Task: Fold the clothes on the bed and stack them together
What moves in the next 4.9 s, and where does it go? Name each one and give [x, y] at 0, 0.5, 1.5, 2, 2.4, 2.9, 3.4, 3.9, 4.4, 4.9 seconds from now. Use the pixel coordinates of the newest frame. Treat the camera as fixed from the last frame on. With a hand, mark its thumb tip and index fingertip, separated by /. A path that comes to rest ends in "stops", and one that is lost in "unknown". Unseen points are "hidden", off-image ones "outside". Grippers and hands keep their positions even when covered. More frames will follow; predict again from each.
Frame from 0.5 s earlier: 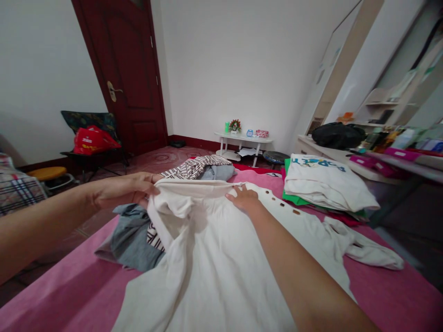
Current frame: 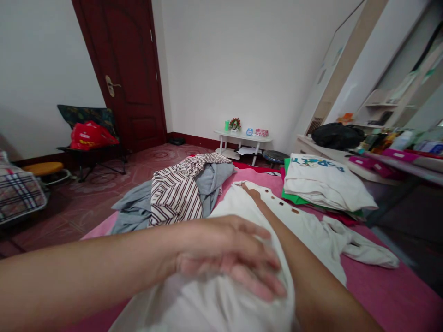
white long-sleeved shirt with buttons: [246, 304] [240, 262] [236, 254] [236, 255] [239, 253] [241, 255] [235, 259] [239, 276] [228, 323] outside
left hand: [271, 255]/[279, 241] [233, 213]/[240, 208] [237, 217]/[240, 203] stops

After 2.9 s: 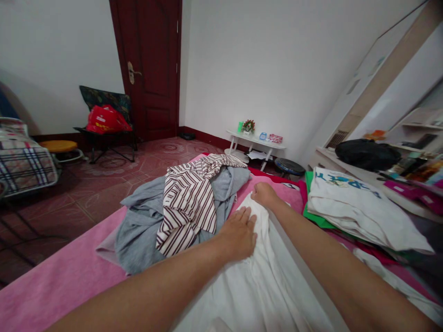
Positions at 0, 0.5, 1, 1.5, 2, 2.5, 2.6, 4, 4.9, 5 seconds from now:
white long-sleeved shirt with buttons: [253, 275] [248, 281] [263, 315] outside outside outside [307, 328] [267, 282] [302, 323] [303, 327]
right hand: [255, 192]/[255, 192] [254, 195]/[251, 194] outside [328, 305]/[303, 279] [292, 248]/[279, 235] [321, 247]/[310, 231] [326, 244]/[316, 234] [259, 197]/[258, 199] [369, 257]/[374, 259] [401, 245]/[407, 250]

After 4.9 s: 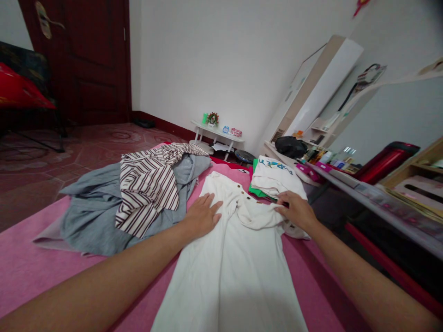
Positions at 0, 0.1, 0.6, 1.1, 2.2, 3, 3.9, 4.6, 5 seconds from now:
white long-sleeved shirt with buttons: [239, 254] [239, 254] [232, 261] [235, 256] [233, 259] [233, 272] [222, 266] [217, 245] [221, 251]
right hand: [277, 207]/[279, 207] [288, 195]/[291, 198] [263, 237]/[264, 242] [301, 219]/[303, 213] [310, 224]/[293, 224] unknown

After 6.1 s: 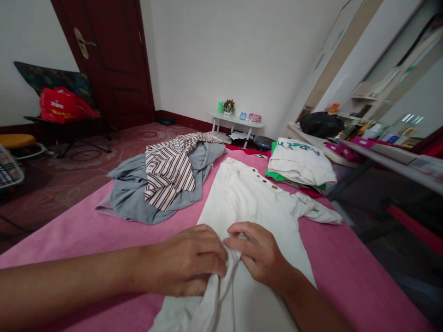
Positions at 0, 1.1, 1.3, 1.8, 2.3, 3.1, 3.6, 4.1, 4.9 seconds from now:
white long-sleeved shirt with buttons: [239, 219] [238, 230] [238, 232] [247, 227] [260, 230] [248, 210] [237, 232] [237, 228] [231, 217]
left hand: [211, 283]/[228, 283] [229, 226]/[222, 230] [228, 230]/[219, 234] [234, 228]/[231, 231] [250, 241]/[257, 222] [248, 242]/[270, 238] [225, 189]/[226, 185] [231, 164]/[232, 160] [218, 183]/[220, 180]
right hand: [244, 247]/[226, 243] [241, 227]/[240, 214] [247, 232]/[241, 222] [249, 296]/[242, 290] [315, 209]/[326, 211] [281, 240]/[272, 226] unknown

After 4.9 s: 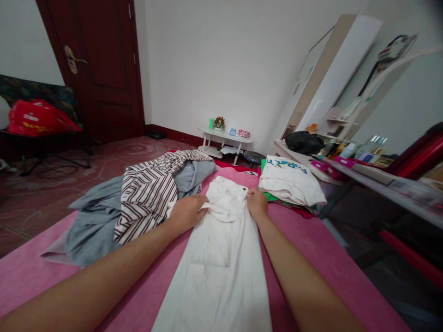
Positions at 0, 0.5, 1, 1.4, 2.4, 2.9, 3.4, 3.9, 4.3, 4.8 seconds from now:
white long-sleeved shirt with buttons: [221, 249] [220, 255] [220, 257] [219, 255] [228, 252] [233, 258] [236, 260] [237, 263] [228, 277] [219, 293]
left hand: [207, 209]/[208, 205] [179, 215]/[186, 199] [144, 196]/[145, 200] [141, 201]/[143, 199] outside [235, 241]/[243, 220] [237, 243]/[244, 226] [240, 245]/[245, 229] [239, 246]/[244, 229] [230, 268]/[236, 246]
right hand: [250, 195]/[249, 193] [240, 196]/[248, 191] [241, 198]/[245, 193] [241, 198]/[243, 195] [243, 197]/[244, 194] [247, 197]/[246, 195] [243, 196]/[246, 188] [235, 202]/[238, 192] [238, 206]/[239, 196] [244, 218]/[243, 207]

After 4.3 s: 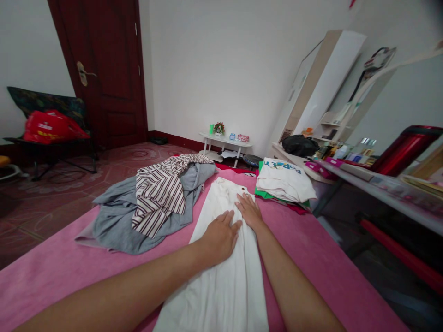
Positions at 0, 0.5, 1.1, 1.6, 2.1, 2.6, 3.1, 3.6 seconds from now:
white long-sleeved shirt with buttons: [228, 263] [220, 276] [216, 293] [225, 287] [221, 279] [220, 290] [221, 295] [222, 289]
left hand: [237, 234]/[242, 221] [229, 251]/[234, 234] outside/[213, 323] [215, 322]/[224, 252] [219, 253]/[215, 239] [203, 294]/[221, 276] [196, 296]/[219, 302] outside/[223, 297]
right hand: [237, 203]/[238, 194] [242, 213]/[242, 204] outside [232, 268]/[232, 267] [242, 248]/[234, 255] [248, 283]/[247, 285] [251, 294]/[245, 281] [245, 302]/[242, 272]

